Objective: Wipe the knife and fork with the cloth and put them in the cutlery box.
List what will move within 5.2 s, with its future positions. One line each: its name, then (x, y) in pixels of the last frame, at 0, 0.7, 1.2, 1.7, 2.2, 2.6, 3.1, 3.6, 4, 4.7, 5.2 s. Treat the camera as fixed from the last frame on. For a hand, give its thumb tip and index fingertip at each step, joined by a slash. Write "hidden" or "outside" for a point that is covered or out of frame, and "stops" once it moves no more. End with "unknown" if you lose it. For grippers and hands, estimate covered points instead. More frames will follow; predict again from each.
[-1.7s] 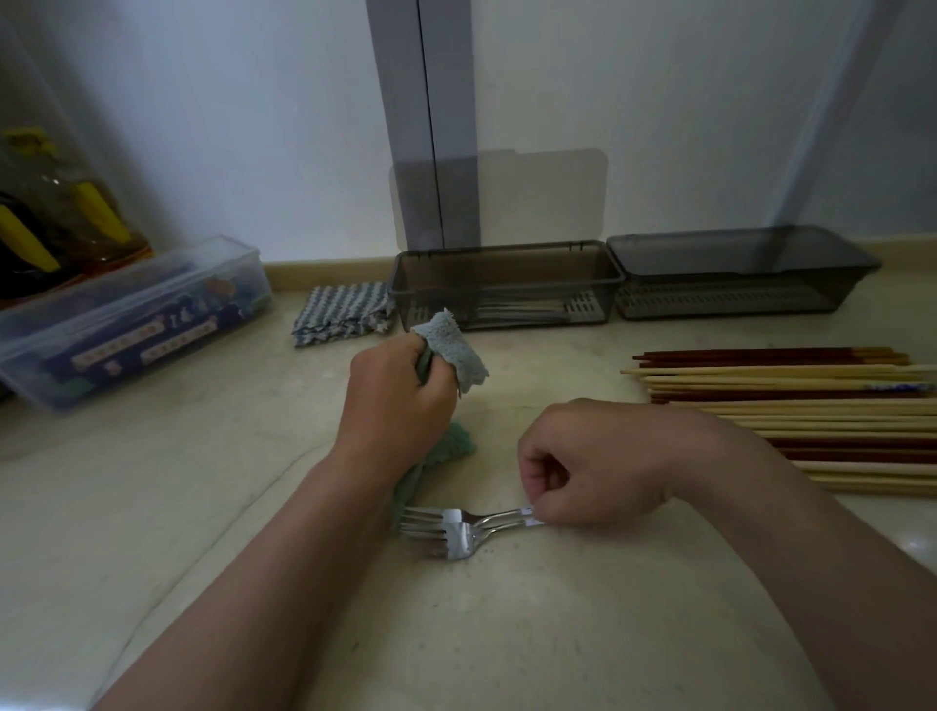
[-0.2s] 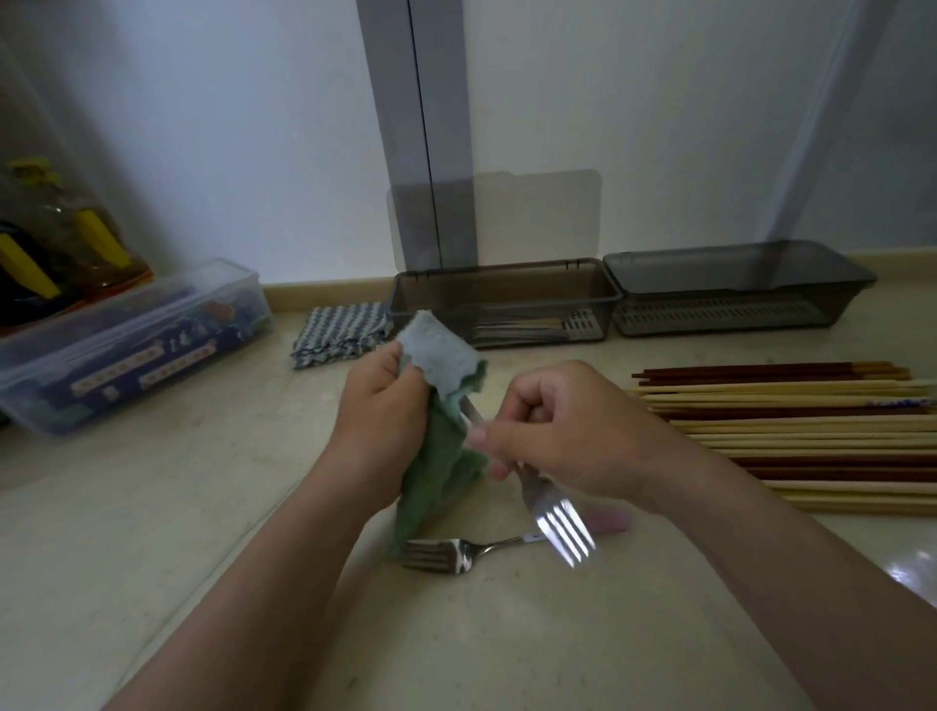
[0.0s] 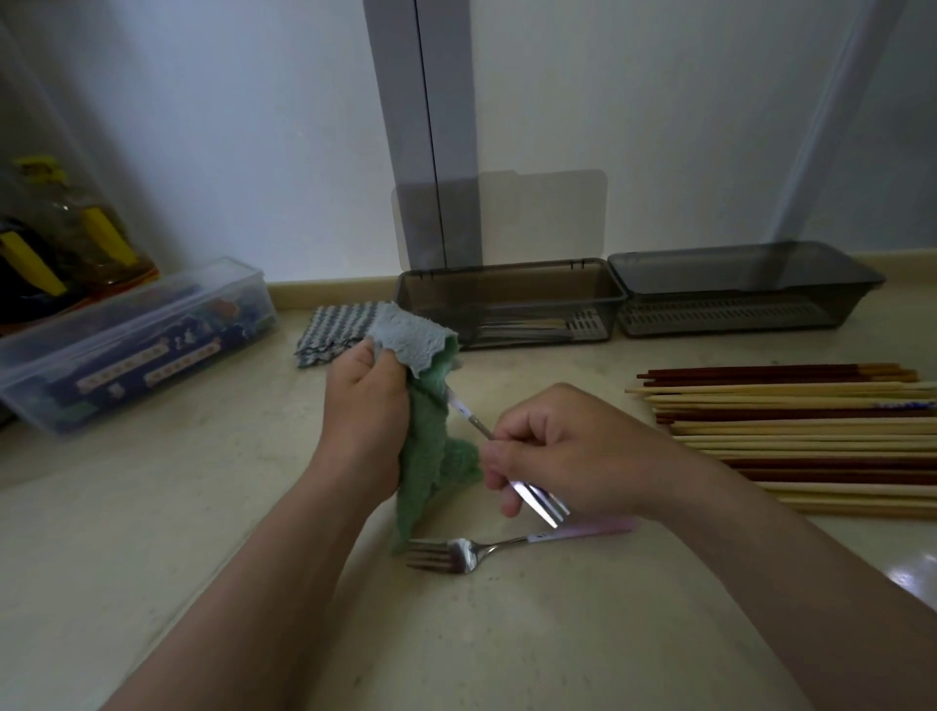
green and grey cloth: (425, 408) (440, 405) (468, 423) (496, 464) (491, 467) (462, 438) (450, 418) (449, 412) (443, 417) (482, 447) (495, 449)
pink-handled fork: (480, 428) (436, 373) (455, 350) (531, 386) (535, 382) (608, 291) (498, 274) hidden hidden hidden hidden
pink-handled fork: (523, 540) (523, 540) (523, 540) (523, 540) (523, 540) (523, 540) (523, 540) (523, 540) (526, 545) (552, 433) (528, 414)
left hand: (398, 337)/(430, 355) (426, 346)/(455, 360) (470, 366)/(481, 405) (510, 432)/(503, 459) (503, 432)/(511, 466) (466, 391)/(487, 425) (446, 366)/(473, 395) (444, 361)/(463, 397) (439, 365)/(459, 396) (503, 407)/(509, 439) (516, 419)/(538, 421)
right hand: (481, 447)/(493, 485) (463, 420)/(491, 475) (482, 414)/(489, 460) (536, 352)/(536, 367) (564, 322)/(559, 349) (626, 268)/(620, 280) (522, 260)/(517, 262) (535, 346)/(526, 352) (526, 539)/(522, 536) (564, 422)/(555, 385) (540, 364)/(548, 339)

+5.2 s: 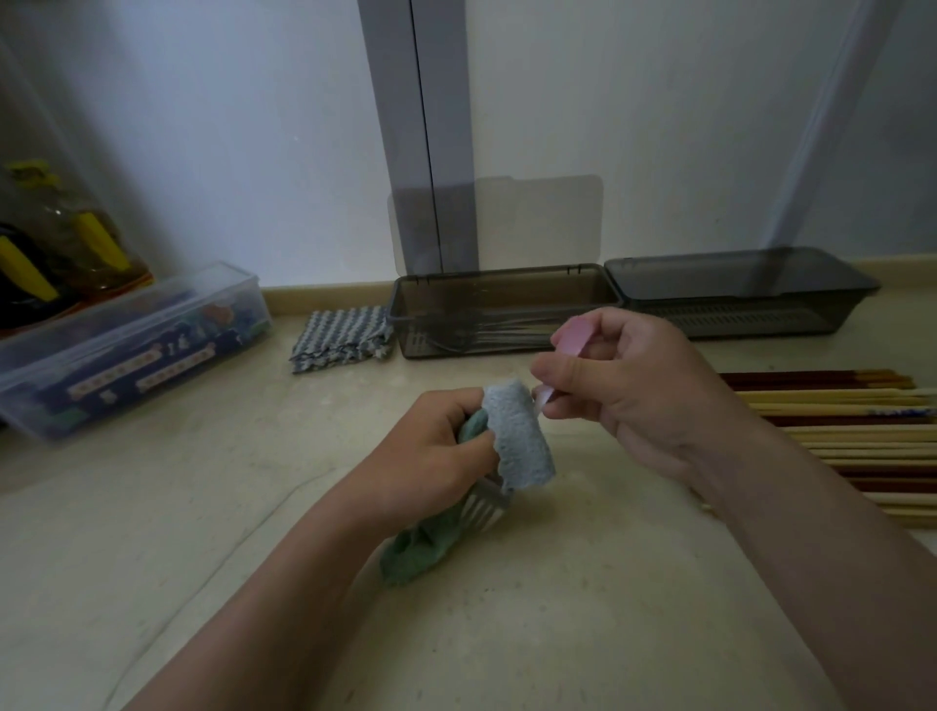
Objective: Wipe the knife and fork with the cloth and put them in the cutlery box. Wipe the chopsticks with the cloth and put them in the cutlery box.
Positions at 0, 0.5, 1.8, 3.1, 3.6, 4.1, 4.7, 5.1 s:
green and grey cloth: (490, 457) (458, 433) (503, 470) hidden hidden (679, 392) (612, 430) (608, 424)
pink-handled fork: (524, 422) (522, 499) (518, 431) (508, 280) hidden hidden hidden hidden
light wooden chopstick: hidden hidden hidden hidden hidden hidden (795, 400) (803, 363)
left hand: (511, 428)/(534, 430) (464, 372)/(488, 386) (517, 435)/(516, 468) unknown
right hand: (536, 372)/(544, 346) (460, 440)/(477, 436) (554, 332)/(541, 360) (533, 256)/(526, 261) (685, 246)/(668, 251) (863, 381)/(836, 374) (807, 395)/(786, 385) (832, 356)/(818, 364)

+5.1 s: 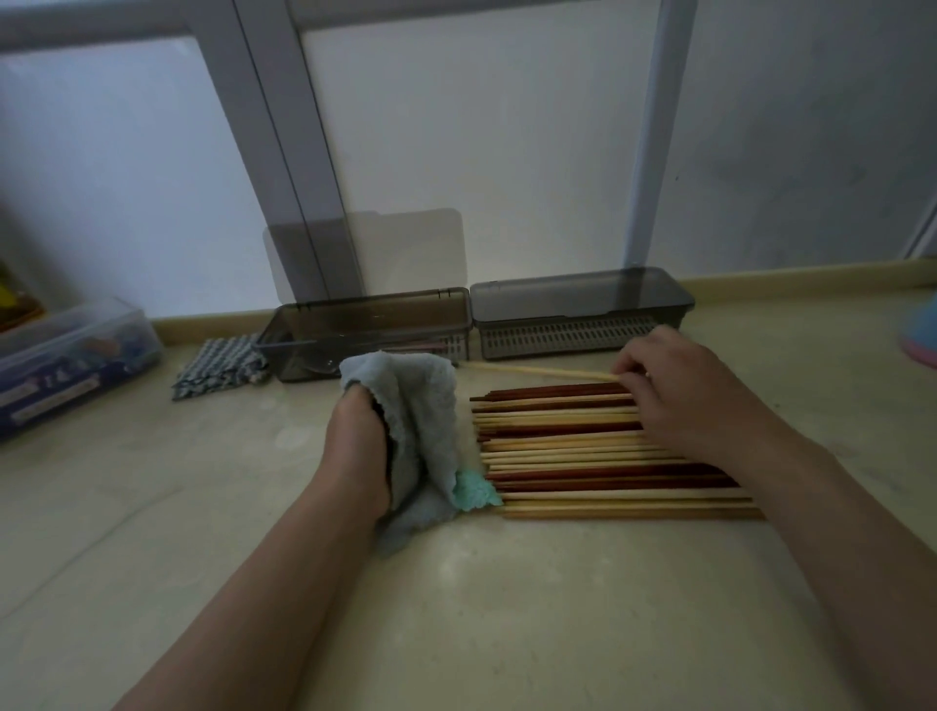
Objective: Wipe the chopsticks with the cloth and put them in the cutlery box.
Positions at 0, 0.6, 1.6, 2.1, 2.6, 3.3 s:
green and grey cloth: (414, 437) (391, 416) (516, 494) (502, 492) (499, 499) (508, 493)
light wooden chopstick: (593, 375) (490, 448) (594, 385) (665, 300) (577, 331) (567, 233)
smoky plastic cutlery box lid: (580, 295) (580, 295) (580, 295) (580, 295) (579, 293) (572, 249)
left hand: (382, 373)/(416, 387) (350, 346)/(391, 359) (538, 456)/(529, 513) (520, 451)/(520, 501) (534, 454)/(525, 502) (535, 466)/(526, 502)
right hand: (614, 369)/(605, 376) (502, 455)/(503, 487) (651, 312)/(627, 328) (646, 277)/(631, 300) (582, 335)/(579, 350) (574, 239)/(565, 242)

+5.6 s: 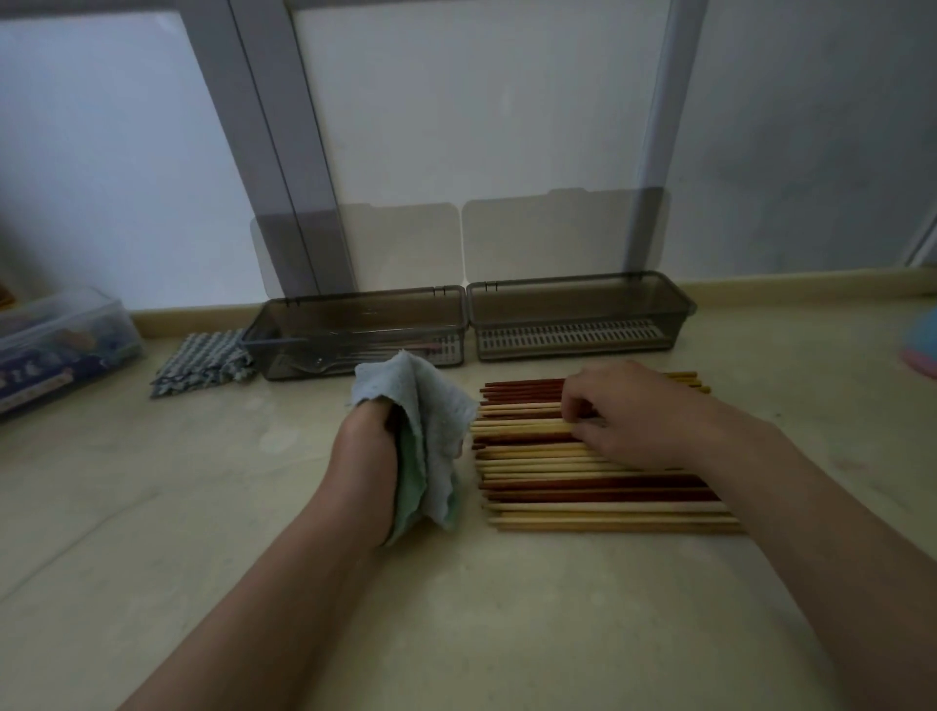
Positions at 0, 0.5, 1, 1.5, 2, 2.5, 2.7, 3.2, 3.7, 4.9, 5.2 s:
green and grey cloth: (422, 432) (415, 431) (421, 421) (444, 428) (462, 440) (480, 446) (485, 449) (470, 444) (450, 442) (440, 428) (469, 441)
light wooden chopstick: (586, 424) (582, 427) (473, 426) (411, 377) (434, 349) (624, 321) (600, 272) hidden hidden hidden hidden
dark red chopstick with yellow end: hidden hidden hidden hidden hidden hidden hidden hidden (590, 418) (437, 409) (440, 385)
left hand: (402, 397)/(422, 406) (387, 396)/(403, 402) (379, 366)/(408, 377) (421, 384)/(450, 401) (464, 396)/(491, 432) (490, 402)/(499, 451) (488, 402)/(494, 452) (469, 391)/(496, 427) (442, 378)/(477, 397) (408, 385)/(436, 411) (462, 413)/(485, 438)
right hand: (566, 427)/(560, 422) (568, 422)/(567, 429) (487, 427)/(482, 439) (451, 443)/(445, 472) (490, 437)/(493, 460) (620, 289)/(599, 307) (604, 285)/(574, 275) (573, 291)/(557, 293) (567, 419)/(562, 418) (483, 464)/(484, 500) (474, 474)/(481, 508)

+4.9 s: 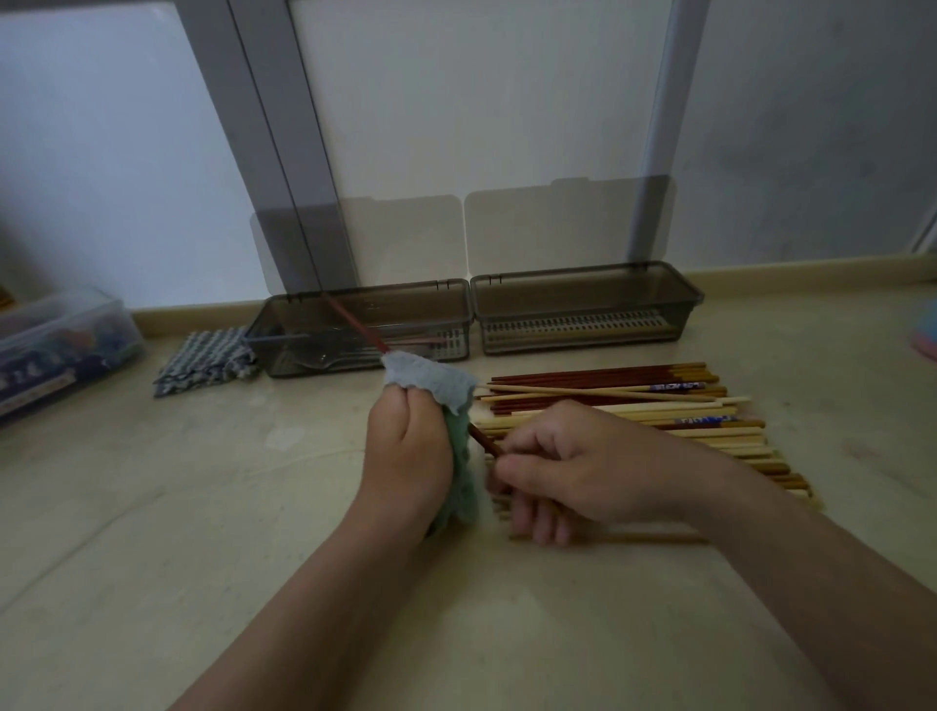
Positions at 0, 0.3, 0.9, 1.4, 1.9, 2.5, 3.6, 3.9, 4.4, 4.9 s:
green and grey cloth: (449, 422) (479, 434) (515, 481) (506, 472) (486, 451) (450, 434) (514, 468) (534, 488) (536, 481) (519, 473)
dark red chopstick with yellow end: (447, 403) (449, 378) (640, 303) (599, 284) hidden hidden hidden hidden hidden hidden
light wooden chopstick: (600, 391) (600, 391) (600, 391) (600, 391) (600, 391) (577, 368) (499, 519) (540, 436) (606, 341) (591, 279)
left hand: (416, 379)/(445, 405) (471, 406)/(495, 432) (529, 429)/(529, 482) (518, 417)/(527, 469) (489, 400)/(515, 434) (424, 369)/(463, 391) (518, 417)/(546, 459) (552, 442)/(555, 493) (541, 435)/(550, 486) (529, 423)/(540, 465)
right hand: (494, 458)/(496, 494) (486, 468)/(493, 501) (636, 276)/(611, 283) (589, 287)/(565, 287) (601, 367)/(590, 370) (572, 373)/(566, 382) (501, 386)/(478, 409) (568, 331)/(544, 352) (600, 301)/(575, 312) (574, 290)/(547, 286)

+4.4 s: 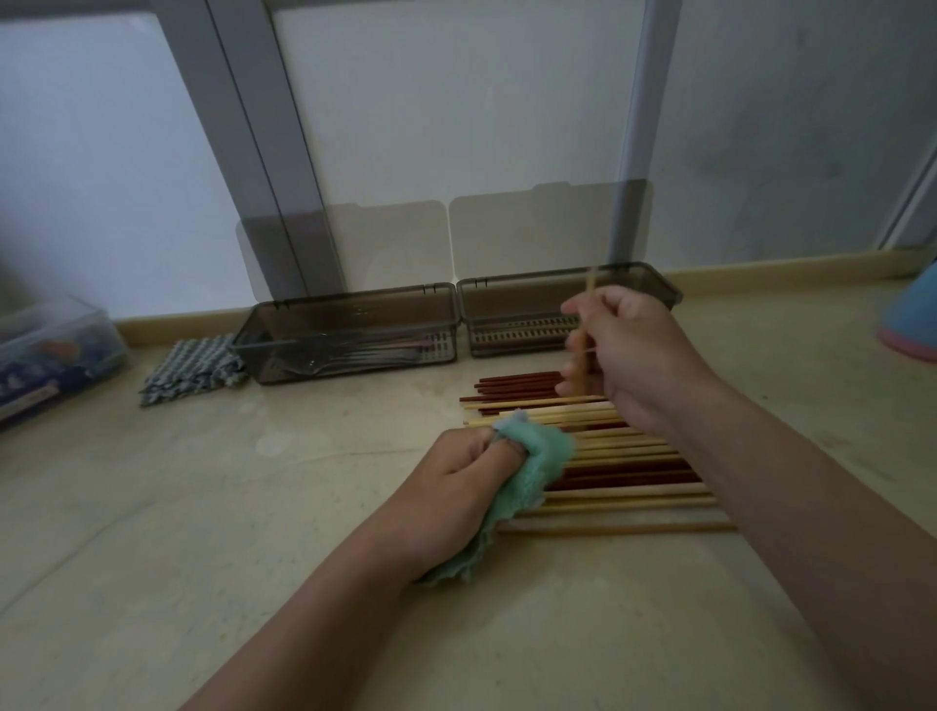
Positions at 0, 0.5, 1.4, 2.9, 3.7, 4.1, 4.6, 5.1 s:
green and grey cloth: (524, 476) (507, 470) (486, 455) (507, 471) (514, 485) (511, 477) stops
light wooden chopstick: (589, 340) (574, 280) hidden hidden hidden hidden hidden hidden
light chopstick with blue pattern: hidden hidden (584, 407) (488, 528) (569, 365) (611, 303) hidden hidden
left hand: (527, 432)/(538, 481) (515, 421)/(528, 462) (486, 401)/(517, 430) (508, 420)/(528, 464) (525, 442)/(525, 491) (513, 432)/(521, 476) stops
right hand: (582, 302)/(558, 313) (558, 291)/(532, 288) (569, 400)/(561, 406) (487, 375)/(466, 397) (595, 304)/(574, 320) (571, 298)/(546, 293) (551, 304)/(531, 289) (566, 403)/(562, 412)

